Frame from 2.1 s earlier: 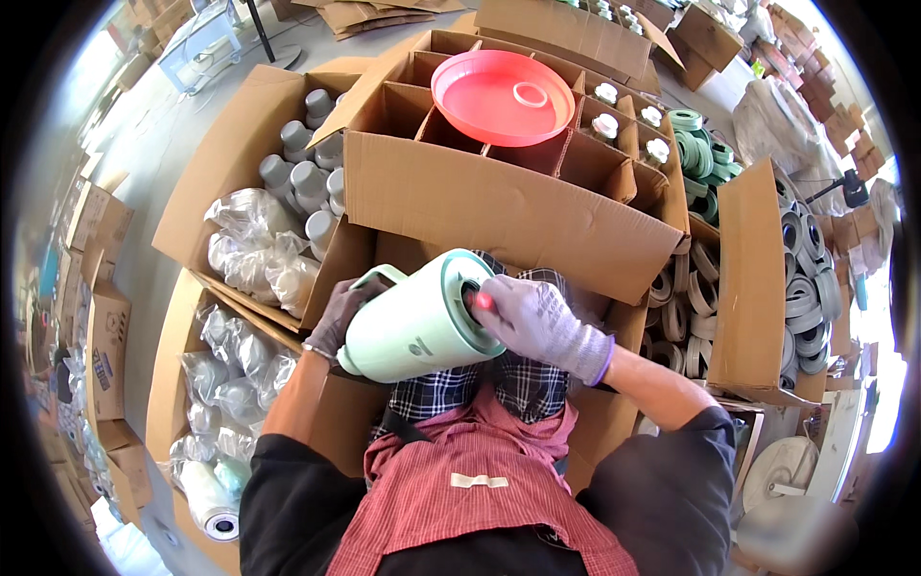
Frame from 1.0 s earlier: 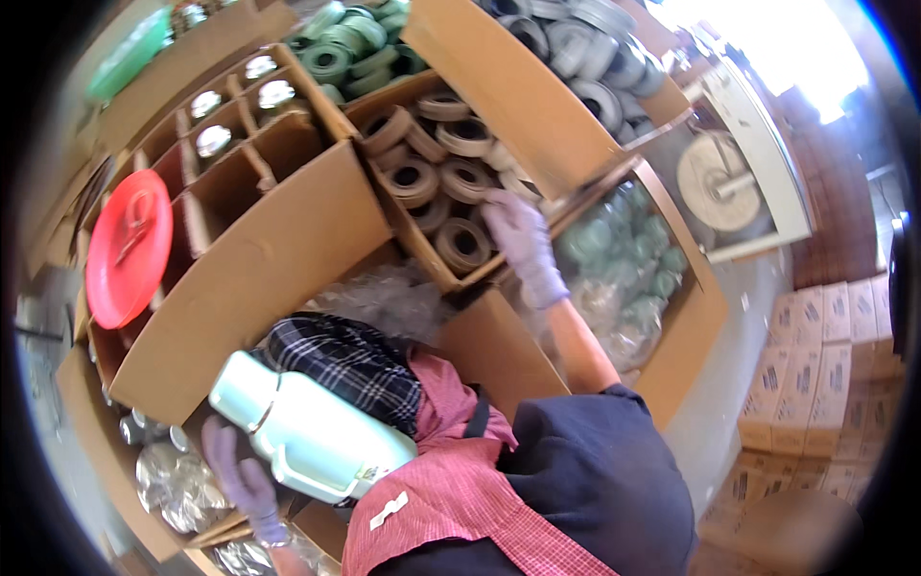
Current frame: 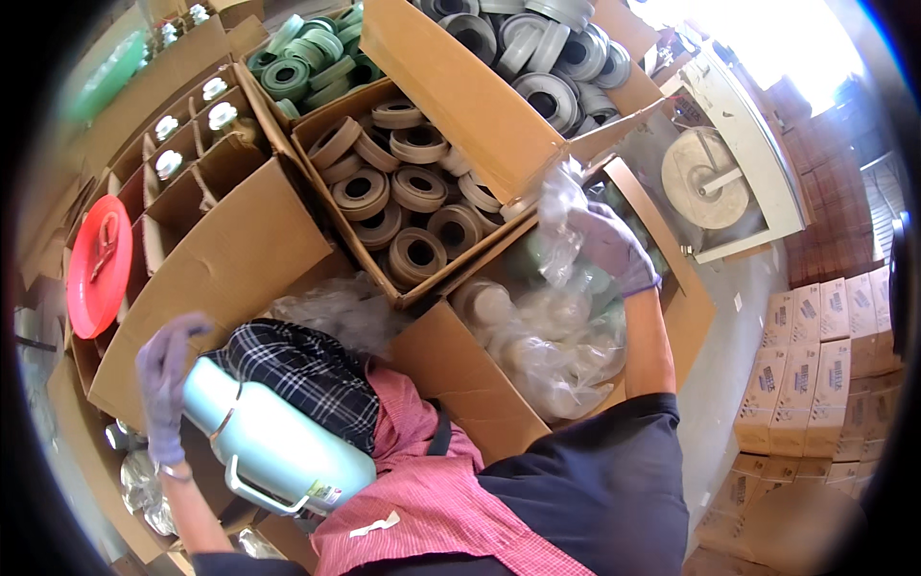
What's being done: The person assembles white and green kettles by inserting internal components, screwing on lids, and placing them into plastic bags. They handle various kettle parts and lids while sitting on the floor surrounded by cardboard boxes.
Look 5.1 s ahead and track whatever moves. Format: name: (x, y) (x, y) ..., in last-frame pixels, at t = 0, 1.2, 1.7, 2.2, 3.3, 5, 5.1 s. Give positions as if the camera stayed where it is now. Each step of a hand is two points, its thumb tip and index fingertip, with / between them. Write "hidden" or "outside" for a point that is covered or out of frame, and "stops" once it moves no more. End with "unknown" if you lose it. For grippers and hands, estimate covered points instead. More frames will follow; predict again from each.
mint green kettle: (281, 444) (287, 424) (287, 424) (287, 424) (276, 439) (521, 269) (521, 269)
clear plastic bag: (558, 223) (298, 229) (221, 312) (196, 369) (258, 434) (520, 264) (520, 264)
mint green cup lid: hidden hidden hidden hidden hidden (564, 242) (576, 229)
left hand: (193, 344)/(201, 328) (120, 316)/(124, 308) (163, 362)/(158, 339) (207, 482)/(229, 479) (439, 511)/(460, 480) (299, 368)/(296, 355) (301, 366)/(299, 354)
right hand: (566, 225)/(554, 213) (301, 248)/(305, 232) (281, 293)/(273, 277) (277, 366)/(268, 364) (305, 422)/(302, 367) (544, 275)/(542, 274) (556, 267)/(556, 266)

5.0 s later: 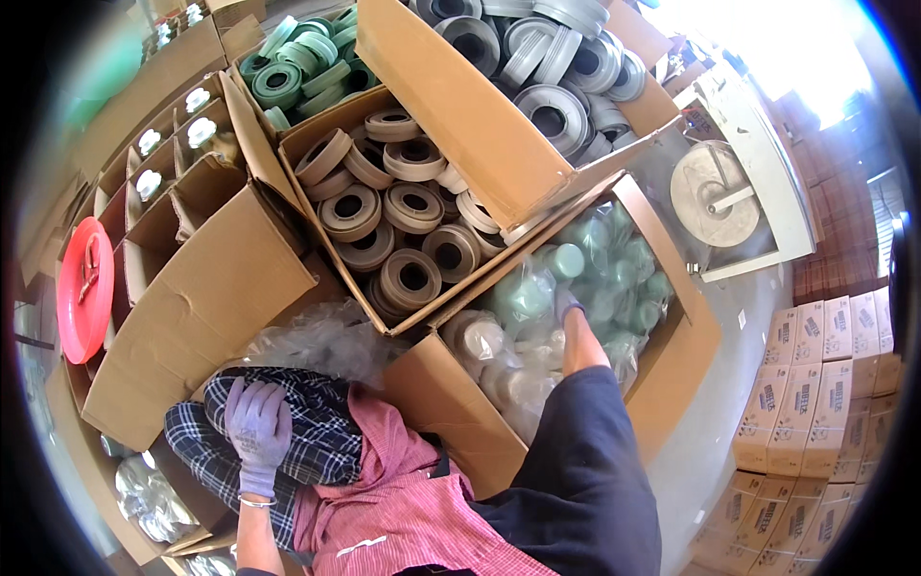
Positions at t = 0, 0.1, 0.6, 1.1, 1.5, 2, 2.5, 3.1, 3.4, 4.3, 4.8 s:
mint green kettle body: (553, 274) (559, 260) (301, 375) (109, 444) (108, 465) (167, 485) (188, 515) (244, 511) (247, 506) (173, 471) (261, 464)
mint green cup lid: (567, 261) (581, 248) (478, 372) (221, 423) (66, 297) (83, 285) stops
silver glass liner with white stopper: (209, 138) (209, 138) (209, 138) (209, 138) (209, 138) (224, 133) (83, 317) (188, 489) (291, 470) (254, 455) (234, 446)
left hand: (283, 404)/(280, 392) (286, 402)/(283, 390) (211, 305)/(248, 290) (112, 389)/(120, 375) (152, 448)/(146, 429) (178, 439)/(203, 421) (74, 324)/(101, 265) (196, 508)/(173, 471) (275, 506)/(241, 490) (140, 462)/(126, 442) (243, 463)/(234, 422)
right hand: (545, 295)/(544, 293) (558, 289)/(558, 287) (458, 404)/(452, 360) (265, 449)/(215, 467) (91, 312)/(49, 274) (224, 144)/(219, 120) (132, 317)/(77, 292) (355, 513)/(321, 473) (270, 546)/(211, 472) (277, 501)/(234, 438) (304, 132)/(311, 123)

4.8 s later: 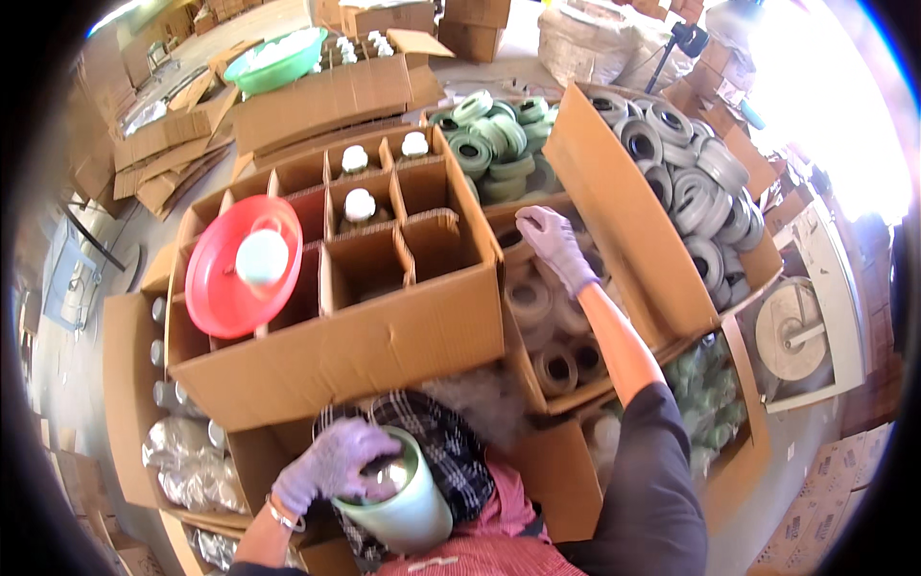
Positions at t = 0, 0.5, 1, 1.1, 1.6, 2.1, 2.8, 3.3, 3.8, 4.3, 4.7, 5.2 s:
mint green kettle body: (396, 492) (392, 487) (388, 481) (400, 492) (400, 492) (411, 503) (454, 495) (440, 471) (408, 459) (352, 477) (353, 464) (315, 460)
mint green base ring: hidden (530, 180) (499, 165) (483, 203) (346, 441) (379, 459) (499, 472) (503, 459) (482, 453) (388, 440) (406, 450) (337, 435)
left hand: (393, 489)/(395, 451) (387, 480)/(400, 437) (386, 466)/(392, 421) (400, 423)/(380, 360) (351, 484)/(340, 425) (377, 501)/(374, 458) (409, 494)/(414, 484) (379, 488)/(386, 476) (332, 471)/(341, 465) (286, 458)/(314, 450) (276, 476)/(285, 465) (248, 478)/(254, 467)
right hand: (519, 225)/(522, 217) (511, 182)/(507, 170) (533, 180)/(523, 173) (526, 219)/(509, 207) (425, 394)/(417, 370) (394, 443)/(377, 427) (509, 468)/(533, 483) (494, 423)/(481, 399) (457, 414)/(431, 386) (405, 476)/(357, 408) (388, 408)/(361, 372) (304, 442)/(285, 380)

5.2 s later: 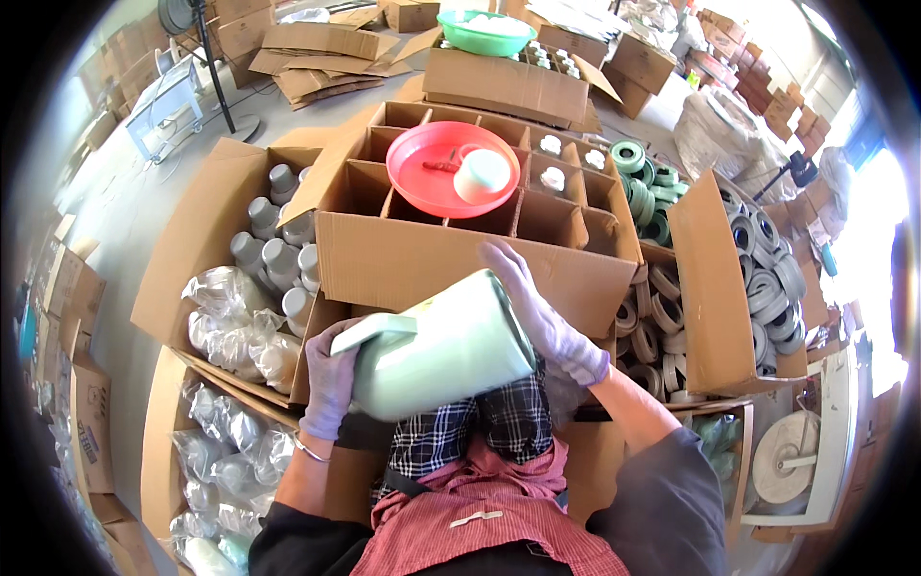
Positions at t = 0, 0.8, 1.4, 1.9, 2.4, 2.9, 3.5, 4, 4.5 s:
red two-pronged wrench: (442, 166) (442, 166) (442, 166) (463, 170) (495, 353) (487, 329) (489, 375) (537, 225) (493, 192)
mint green kettle body: (439, 348) (319, 226) (327, 219) (415, 388) (415, 384) (421, 384) (412, 390) (403, 354) (492, 428)
mint green cup lid: (482, 174) (465, 197) (414, 325) (356, 442) (357, 435) (357, 429) hidden hidden (507, 335)
mint green base ring: (509, 320) (261, 177) (264, 144) (448, 358) (444, 364) (473, 364) (450, 378) (457, 363) (535, 477)
left hand: (366, 335)/(376, 329) (357, 297)/(351, 271) (319, 306)/(340, 280) (350, 368)/(369, 373) (386, 354)/(409, 350) (361, 362)/(369, 355) (382, 348)/(393, 355) (333, 295)/(337, 294) (492, 405)/(488, 381)
right hand: (502, 305)/(478, 261) (478, 238)/(459, 204) (445, 299)/(421, 304) (455, 172)/(464, 161) (491, 351)/(481, 345) (477, 348)/(484, 357) (482, 376)/(477, 368) (514, 242)/(516, 232) (494, 223)/(501, 209)

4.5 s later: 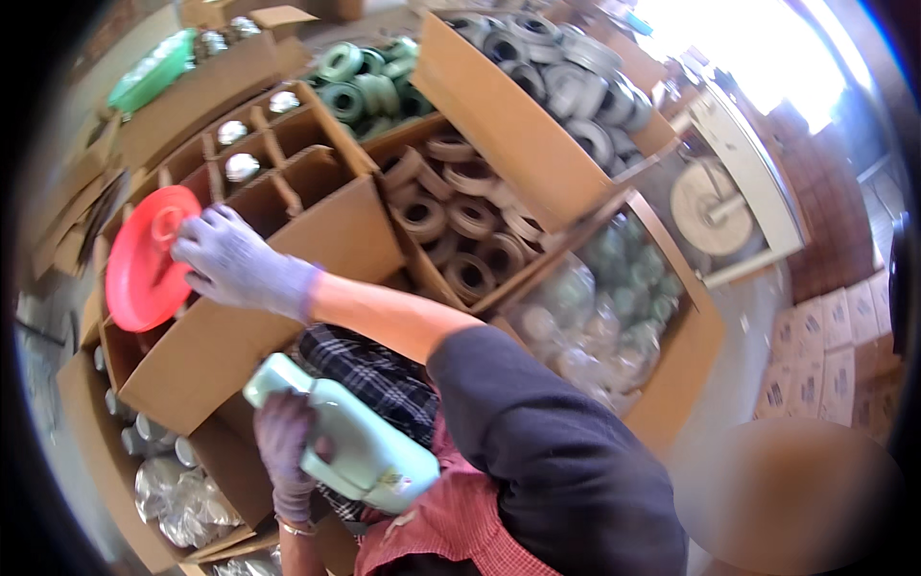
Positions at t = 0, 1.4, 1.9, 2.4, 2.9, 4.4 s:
mint green kettle body: (360, 446) (372, 448) (372, 448) (372, 448) (370, 435) (604, 266)
mint green cup lid: (276, 382) (306, 405) (306, 405) (306, 405) (322, 383) (597, 267)
mint green base ring: (414, 487) (424, 511) hidden hidden hidden hidden
clear plastic bag: hidden (415, 174) (315, 164) (335, 368) (362, 413) (605, 259)
left hand: (333, 437)/(313, 418) (367, 358)/(323, 255) (265, 236)/(283, 222) (337, 472)/(335, 437) (393, 527)/(409, 509) (363, 400)/(388, 396)
right hand: (205, 274)/(199, 256) (407, 54)/(375, 57) (295, 257)/(275, 164) (390, 351)/(387, 331) (465, 452)/(451, 445) (584, 294)/(585, 298)

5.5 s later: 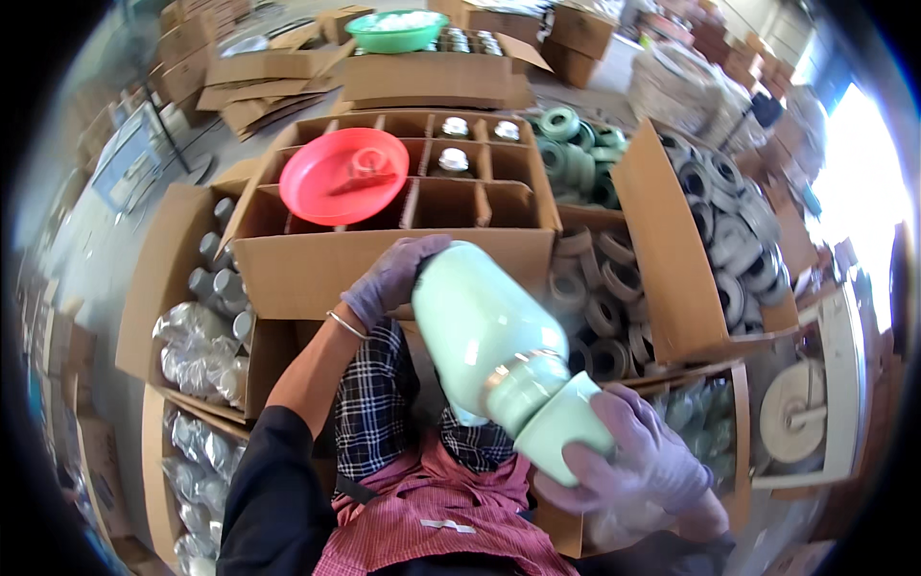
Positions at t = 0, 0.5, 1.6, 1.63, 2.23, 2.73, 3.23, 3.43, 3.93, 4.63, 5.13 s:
mint green kettle body: (486, 331) (430, 401) (431, 408) (431, 408) (361, 431) (338, 406) (318, 399) (321, 408) (345, 417) (350, 464) (362, 487)
mint green cup lid: (567, 429) (367, 177) stops
silver glass liner with white stopper: (453, 163) (453, 163) (432, 260) (427, 267) (406, 328) (386, 389) (383, 407) (378, 415) (377, 418) (397, 494) (417, 530)
left hand: (449, 254)/(460, 256) (414, 385)/(426, 369) (373, 191)/(404, 182) (386, 203)/(410, 187) (335, 433)/(335, 401) (387, 420)/(378, 362) (275, 380)/(310, 362) (312, 426)/(300, 385) (333, 436)/(332, 406) (327, 459)/(328, 429) (325, 489)/(327, 461)
right hand: (577, 456)/(572, 454) (363, 193)/(372, 146) (491, 375)/(497, 320) (495, 375)/(503, 323) (435, 451)/(413, 392) (367, 441)/(341, 337) (379, 394)/(359, 352) (375, 390)/(362, 367) (375, 388)/(365, 372) (394, 453)/(387, 433) (423, 489)/(413, 462)

